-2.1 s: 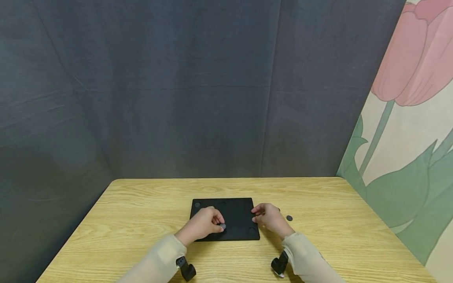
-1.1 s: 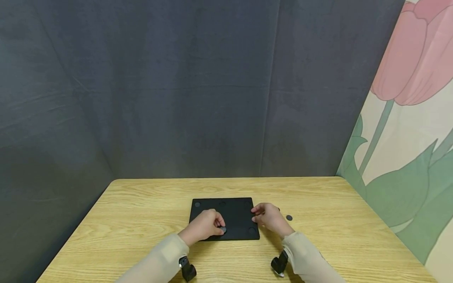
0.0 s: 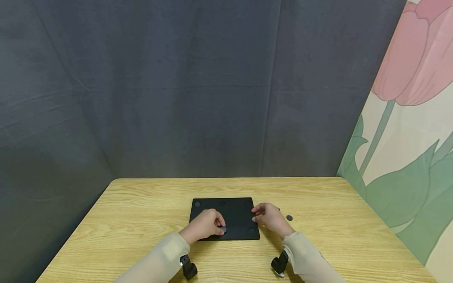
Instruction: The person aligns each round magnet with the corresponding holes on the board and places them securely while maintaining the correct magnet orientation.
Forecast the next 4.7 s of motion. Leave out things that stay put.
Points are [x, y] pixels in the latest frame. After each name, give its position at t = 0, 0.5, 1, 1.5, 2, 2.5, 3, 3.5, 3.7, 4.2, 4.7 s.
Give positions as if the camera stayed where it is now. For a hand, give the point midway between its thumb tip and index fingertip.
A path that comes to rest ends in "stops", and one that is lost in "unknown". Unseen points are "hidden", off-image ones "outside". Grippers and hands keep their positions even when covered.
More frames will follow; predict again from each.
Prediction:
left hand: [229, 232] [229, 232] [229, 232] [229, 232] [229, 232] [223, 215] [202, 198] [195, 203] [195, 208] [198, 214] [198, 216]

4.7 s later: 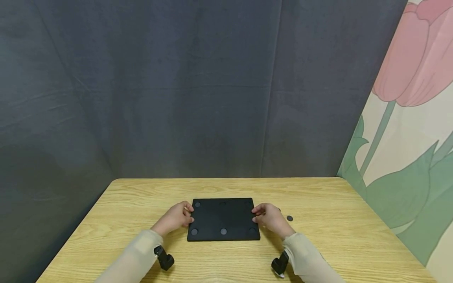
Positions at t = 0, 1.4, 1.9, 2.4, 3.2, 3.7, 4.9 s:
right hand: [258, 217] [258, 214] [265, 207] [276, 201] [290, 204] [293, 208] [295, 217]

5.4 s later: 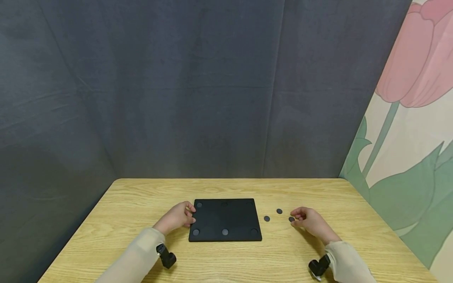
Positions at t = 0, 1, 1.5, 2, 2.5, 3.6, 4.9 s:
round dark gray magnet: [292, 219] [292, 219] [292, 219] [292, 219] [292, 219] [280, 211] [241, 196]
right hand: [297, 220] [296, 220] [297, 220] [297, 221] [297, 220] [286, 214] [246, 197]

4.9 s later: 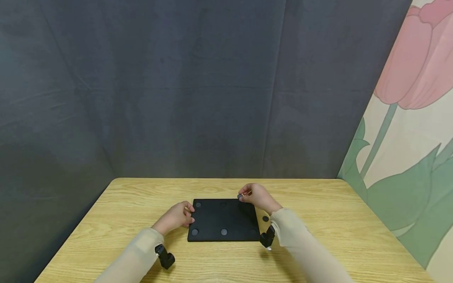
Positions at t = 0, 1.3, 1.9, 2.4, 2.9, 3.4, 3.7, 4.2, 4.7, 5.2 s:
round dark gray magnet: [240, 197] [225, 200] [224, 202] stops
right hand: [245, 197] [230, 200] [228, 203] stops

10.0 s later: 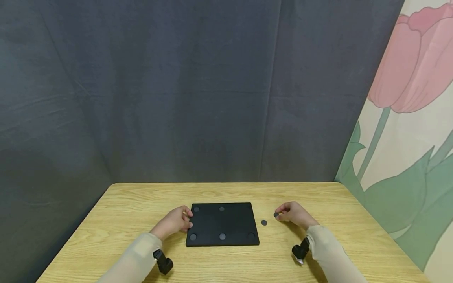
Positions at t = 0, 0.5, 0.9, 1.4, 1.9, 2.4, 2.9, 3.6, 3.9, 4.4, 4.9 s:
round dark gray magnet: [276, 215] [276, 215] [276, 214] [269, 210] [260, 211] [254, 217] [252, 226] [251, 233] stops
right hand: [281, 217] [281, 216] [281, 216] [274, 211] [265, 213] [260, 219] [256, 228] [256, 235] stops

